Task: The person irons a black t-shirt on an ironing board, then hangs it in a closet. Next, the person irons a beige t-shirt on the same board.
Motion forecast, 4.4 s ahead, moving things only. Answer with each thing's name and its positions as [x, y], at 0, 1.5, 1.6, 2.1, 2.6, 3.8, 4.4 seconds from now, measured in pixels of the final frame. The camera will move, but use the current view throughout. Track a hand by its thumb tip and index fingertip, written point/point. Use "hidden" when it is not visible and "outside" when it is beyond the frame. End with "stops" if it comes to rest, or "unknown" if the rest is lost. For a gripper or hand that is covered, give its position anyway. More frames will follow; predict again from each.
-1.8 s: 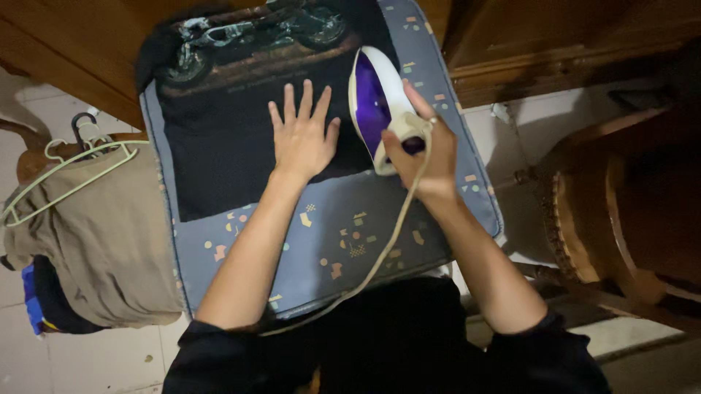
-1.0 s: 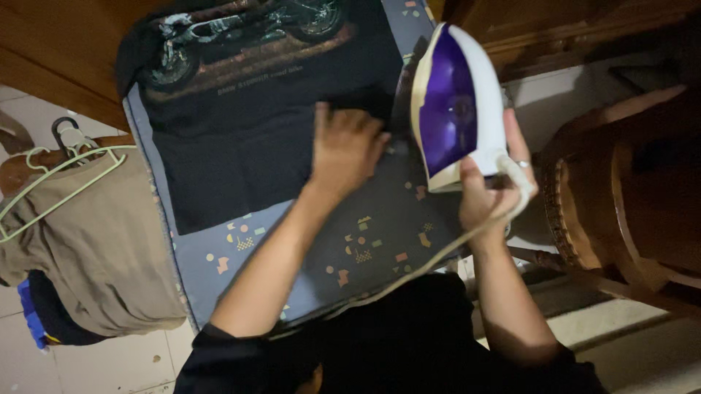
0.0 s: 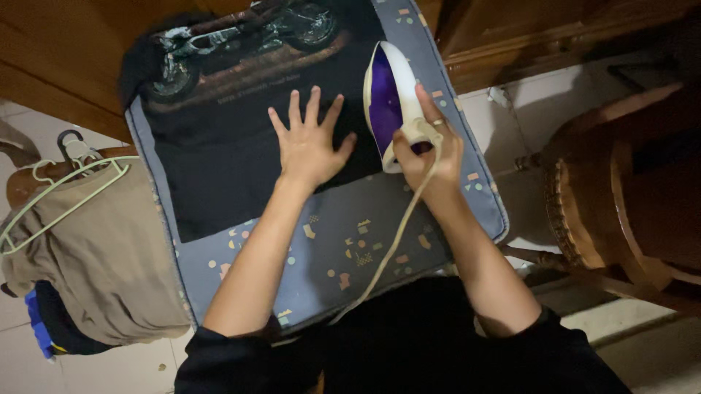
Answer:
white and purple iron: [393, 105] [393, 111] [394, 110] [393, 109] [383, 107] [357, 121] [379, 111]
left hand: [351, 141]/[338, 100] [232, 166]/[185, 142] [232, 171]/[185, 146] [275, 154]/[247, 119] [358, 148]/[349, 106] [331, 142]/[318, 100] [333, 145]/[318, 101]
right hand: [402, 137]/[423, 89] [399, 135]/[419, 87] [400, 134]/[420, 86] [402, 133]/[426, 85] [385, 140]/[413, 83] [369, 137]/[379, 77] [389, 130]/[402, 72]

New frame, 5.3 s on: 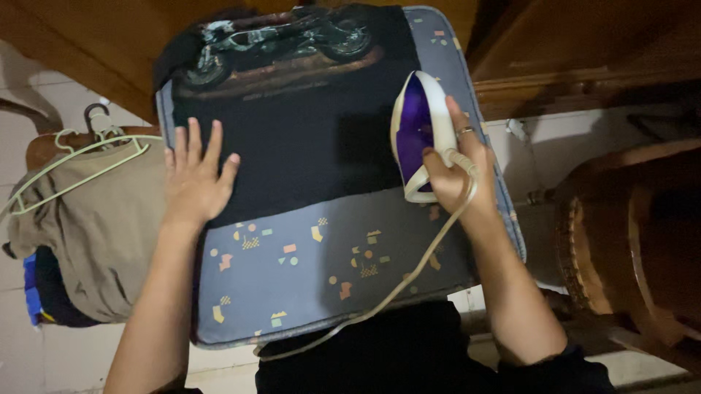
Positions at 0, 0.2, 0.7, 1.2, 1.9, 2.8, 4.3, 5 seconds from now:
white and purple iron: [423, 135] [420, 134] [212, 167] [185, 170] [177, 180] [230, 164] [200, 170] [185, 181]
left hand: [237, 157]/[216, 120] [219, 165]/[195, 131] [198, 185]/[193, 157] [192, 189]/[182, 159] [188, 193]/[181, 159] [192, 189]/[183, 157] [198, 195]/[194, 160] [193, 197]/[186, 159]
right hand: [431, 153]/[452, 98] [426, 151]/[447, 96] [220, 205]/[229, 123] [181, 205]/[190, 129] [178, 216]/[175, 141] [234, 198]/[246, 122] [205, 199]/[209, 126] [182, 214]/[191, 133]

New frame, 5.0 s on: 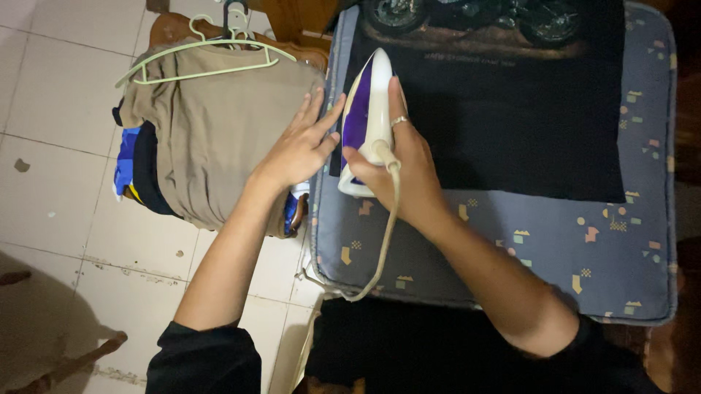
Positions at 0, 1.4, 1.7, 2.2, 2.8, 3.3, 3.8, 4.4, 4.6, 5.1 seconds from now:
white and purple iron: [369, 121] [441, 119] [484, 126] [524, 125] [551, 124] [593, 138] [623, 138] [624, 150] [631, 130] [645, 144]
left hand: [336, 136]/[342, 94] [395, 112]/[409, 67] [412, 121]/[415, 72] [443, 104]/[439, 62] [469, 126]/[467, 71] [443, 107]/[427, 58] [522, 133]/[541, 89] [518, 142]/[522, 90] stops
right hand: [349, 155]/[401, 73] [422, 155]/[481, 78] [462, 161]/[529, 84] [505, 157]/[574, 89] [531, 153]/[603, 86] [577, 165]/[651, 106] [592, 165]/[671, 116] [616, 174]/[685, 119] [627, 154]/[689, 106] [640, 170]/outside

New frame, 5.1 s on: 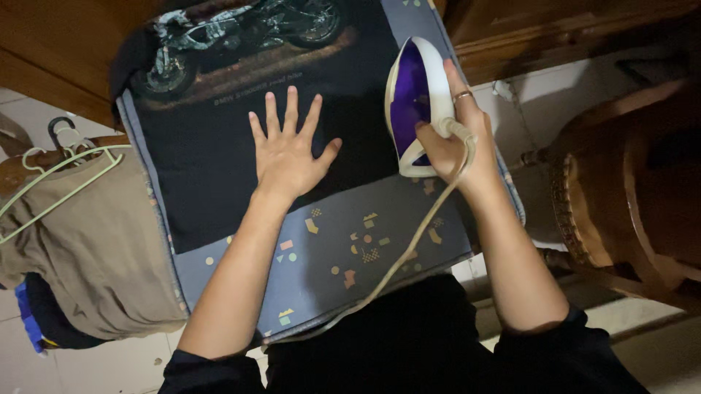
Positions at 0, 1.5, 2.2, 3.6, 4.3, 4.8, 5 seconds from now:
white and purple iron: [419, 105] [211, 176] [163, 223] [155, 228] [152, 217] [161, 209] [158, 224]
left hand: [338, 143]/[317, 97] [201, 204]/[181, 170] [175, 225]/[165, 198] [174, 230]/[164, 201] stops
right hand: [426, 129]/[450, 65] [222, 206]/[219, 129] [164, 276]/[164, 176] [157, 270]/[159, 180] [149, 258]/[156, 166] [169, 246]/[159, 162] [166, 261]/[158, 174]

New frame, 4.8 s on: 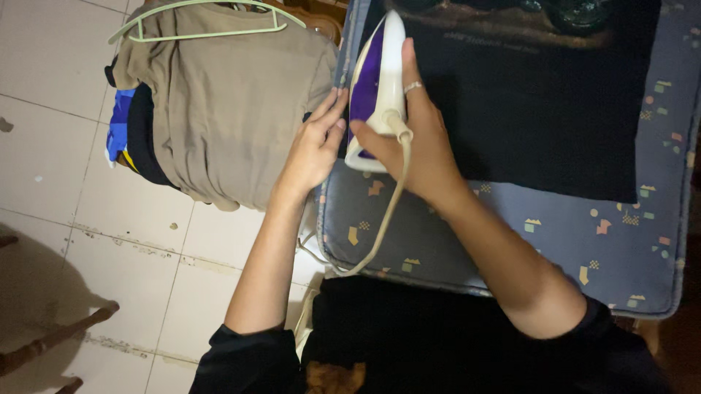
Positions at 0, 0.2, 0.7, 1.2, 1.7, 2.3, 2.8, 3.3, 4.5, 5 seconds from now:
white and purple iron: [379, 92] [374, 105] [379, 97] [398, 93] [404, 95] [379, 110] [376, 102] [404, 102] [506, 111] [557, 116]
left hand: [340, 123]/[345, 92] [339, 122]/[344, 91] [340, 124]/[345, 93] [338, 125]/[343, 92] [342, 132]/[343, 95] [339, 146]/[346, 110] [341, 145]/[343, 111] [340, 148]/[346, 112] [426, 108]/[426, 55] [431, 105]/[426, 49]
right hand: [359, 131]/[414, 43] [354, 144]/[411, 55] [355, 137]/[415, 48] [371, 134]/[441, 46] [374, 134]/[444, 48] [345, 150]/[412, 59] [345, 140]/[411, 54] [375, 141]/[446, 55] [484, 153]/[557, 71] [539, 152]/[613, 79]

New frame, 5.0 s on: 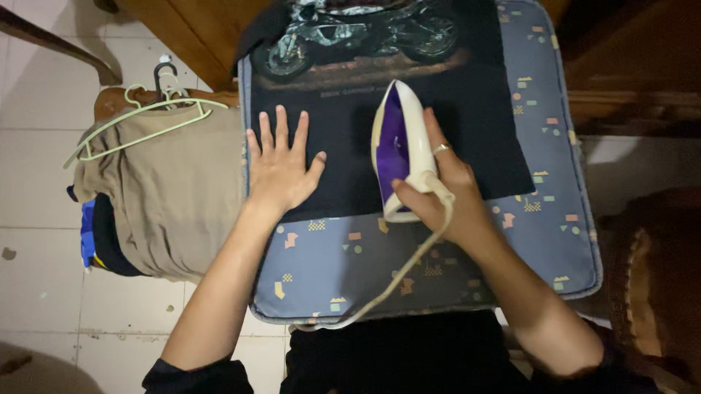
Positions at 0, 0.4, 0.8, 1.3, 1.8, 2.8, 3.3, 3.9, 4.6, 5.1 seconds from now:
white and purple iron: [402, 149] [422, 146] [450, 141] [456, 134] [479, 132] [515, 131] [503, 131] [446, 148] [458, 133] [494, 136]
left hand: [322, 156]/[302, 111] [377, 154]/[369, 108] [380, 158]/[372, 110] [409, 131]/[417, 89] [418, 138]/[420, 90] [414, 136]/[412, 88] [383, 131]/[378, 93] [376, 140]/[373, 101] [374, 141]/[370, 101] [372, 142]/[367, 103]
right hand: [399, 182]/[434, 108] [420, 177]/[456, 105] [440, 170]/[482, 99] [448, 158]/[490, 97] [473, 156]/[511, 98] [508, 151]/[556, 90] [497, 153]/[550, 93] [446, 174]/[476, 108] [454, 151]/[490, 91] [491, 156]/[533, 98]

